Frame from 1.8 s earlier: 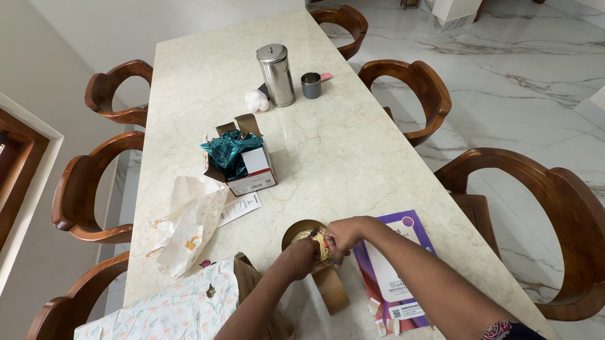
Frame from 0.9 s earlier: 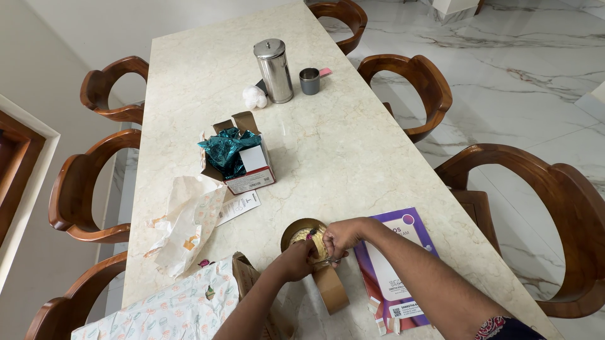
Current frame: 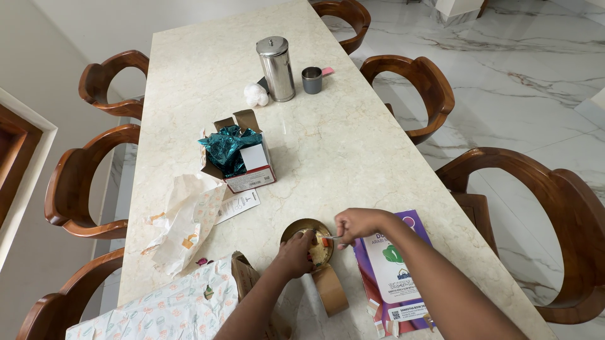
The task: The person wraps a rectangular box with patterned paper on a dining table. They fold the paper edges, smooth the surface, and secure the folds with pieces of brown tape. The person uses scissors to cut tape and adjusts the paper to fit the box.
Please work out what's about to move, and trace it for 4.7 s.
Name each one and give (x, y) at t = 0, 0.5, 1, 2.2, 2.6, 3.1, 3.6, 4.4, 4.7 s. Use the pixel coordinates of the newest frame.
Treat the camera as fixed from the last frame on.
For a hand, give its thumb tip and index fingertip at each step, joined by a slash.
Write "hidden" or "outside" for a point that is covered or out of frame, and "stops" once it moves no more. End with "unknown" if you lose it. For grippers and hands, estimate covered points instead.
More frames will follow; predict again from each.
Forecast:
metal scissors: (335, 238) (372, 263) hidden (384, 272) stops
small piece of brown tape: hidden (312, 224) (283, 225) outside (133, 336) outside outside outside outside
left hand: (313, 270)/(312, 239) (312, 234)/(313, 228) (267, 238)/(278, 228) outside outside outside outside outside outside
right hand: (340, 248)/(344, 236) (381, 275)/(381, 263) (282, 234)/(287, 221) outside outside outside outside outside outside

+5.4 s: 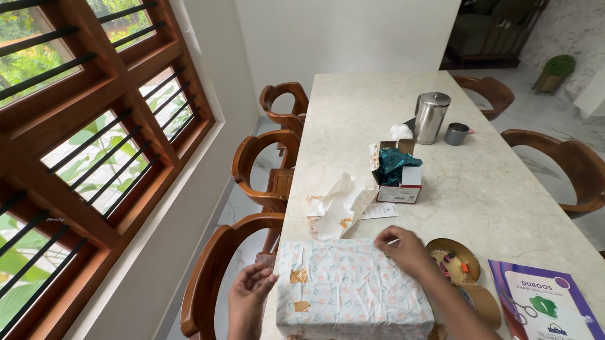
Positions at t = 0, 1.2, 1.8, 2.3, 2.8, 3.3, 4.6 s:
partly wrapped cardboard box: (353, 288) (354, 294) (353, 287) (358, 274) (366, 260) (396, 260) (376, 269)
left hand: (274, 276)/(265, 265) (274, 325)/(272, 294) (280, 273)/(296, 274) (276, 261)/(288, 254) (266, 261)/(286, 252) (269, 264)/(282, 256) (321, 240)/(316, 226)
right hand: (375, 243)/(377, 243) (413, 251)/(410, 250) (410, 256)/(388, 268) (426, 245)/(403, 242) (447, 232)/(423, 227) (414, 220)/(401, 201) (423, 208)/(422, 196)

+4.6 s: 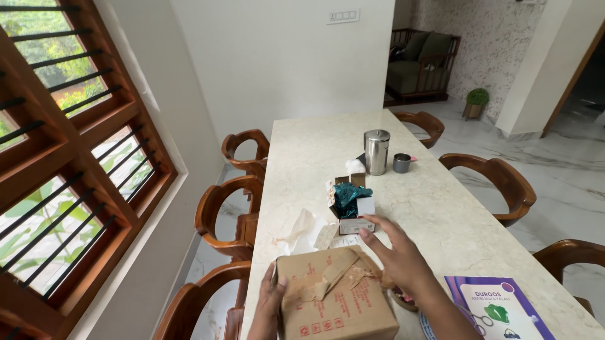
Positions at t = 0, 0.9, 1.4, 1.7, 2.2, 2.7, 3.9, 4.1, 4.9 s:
partly wrapped cardboard box: (333, 297) (300, 285) (304, 280) (308, 273) (315, 292) hidden hidden hidden hidden
crumpled sheet of patterned paper: (307, 234) (313, 231) (305, 228) (303, 229) (313, 218) (310, 237) (324, 291) (320, 288) (317, 287)
left hand: (281, 278)/(278, 265) (256, 296)/(254, 279) (262, 280)/(248, 267) (267, 257)/(250, 239) (258, 243)/(264, 244) (248, 234)/(256, 218) (243, 260)/(243, 251) (238, 269)/(236, 253) (258, 271)/(257, 251)
right hand: (362, 233)/(364, 222) (334, 241)/(334, 242) (324, 247)/(315, 245) (316, 230)/(310, 228) (330, 201)/(311, 197) (354, 193)/(330, 190) (359, 232)/(353, 237) (357, 233)/(354, 240) (297, 301)/(300, 266)

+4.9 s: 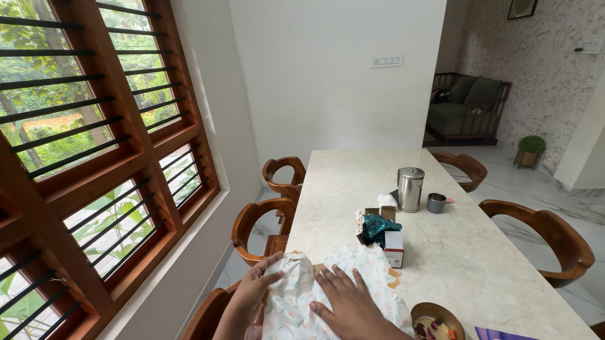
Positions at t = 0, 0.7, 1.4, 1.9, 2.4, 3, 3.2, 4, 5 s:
left hand: (283, 273)/(284, 257) (295, 250)/(291, 239) (296, 249)/(299, 253) (299, 253)/(301, 256) (302, 255)/(299, 256) (309, 259)/(300, 257) (310, 261)/(301, 258) (308, 258)/(302, 253) (281, 252)/(277, 255)
right hand: (312, 304)/(319, 276) (300, 257)/(307, 235) (313, 249)/(317, 252) (310, 254)/(311, 250) (314, 251)/(318, 250) (313, 254)/(317, 250) (314, 253)/(319, 252) (324, 246)/(327, 248) (326, 243)/(319, 242)

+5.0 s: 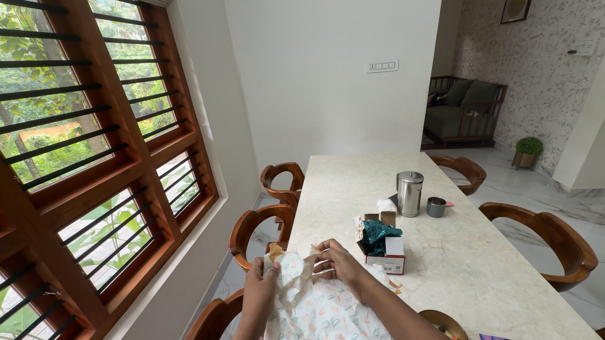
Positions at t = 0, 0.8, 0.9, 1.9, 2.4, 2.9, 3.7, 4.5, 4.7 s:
crumpled sheet of patterned paper: (323, 304) (330, 300) (332, 301) (331, 305) (340, 296) (332, 309) (317, 291) (312, 280) (284, 263)
left hand: (278, 263)/(274, 266) (281, 263)/(273, 261) (280, 260)/(276, 261) (273, 295)/(271, 295) (277, 282)/(273, 290) (275, 299)/(281, 308) (272, 247)/(265, 238) (299, 209)/(305, 209) (312, 221)/(314, 215)
right hand: (324, 253)/(317, 252) (327, 249)/(320, 255) (320, 245)/(326, 241) (356, 268)/(377, 253) (382, 263)/(389, 246) (368, 286)/(369, 278) (383, 287)/(384, 285) (380, 331)/(370, 326) (395, 330)/(380, 320)

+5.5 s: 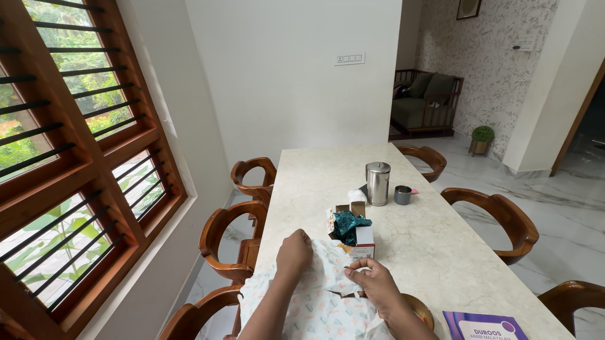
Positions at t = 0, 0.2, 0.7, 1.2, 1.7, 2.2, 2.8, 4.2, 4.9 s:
partly wrapped cardboard box: (340, 311) (340, 311) (340, 311) (340, 311) (340, 311) (340, 311) (312, 318) (334, 336) outside
crumpled sheet of patterned paper: (312, 295) (312, 294) (309, 294) (305, 294) (304, 294) (302, 314) (307, 305) (307, 309) (305, 316)
left hand: (307, 242)/(306, 243) (312, 240)/(306, 236) outside/(355, 286) (360, 339)/(335, 290) (303, 299)/(276, 276) (289, 285)/(267, 281) outside/(334, 304) (293, 306)/(254, 290) (272, 305)/(285, 329)
right hand: (345, 272)/(350, 270) (346, 276)/(353, 272) (355, 273)/(361, 268) (316, 279)/(311, 258) (299, 299)/(304, 269) (303, 294)/(315, 266) (335, 279)/(328, 263) (319, 291)/(324, 260) (321, 293)/(331, 280)

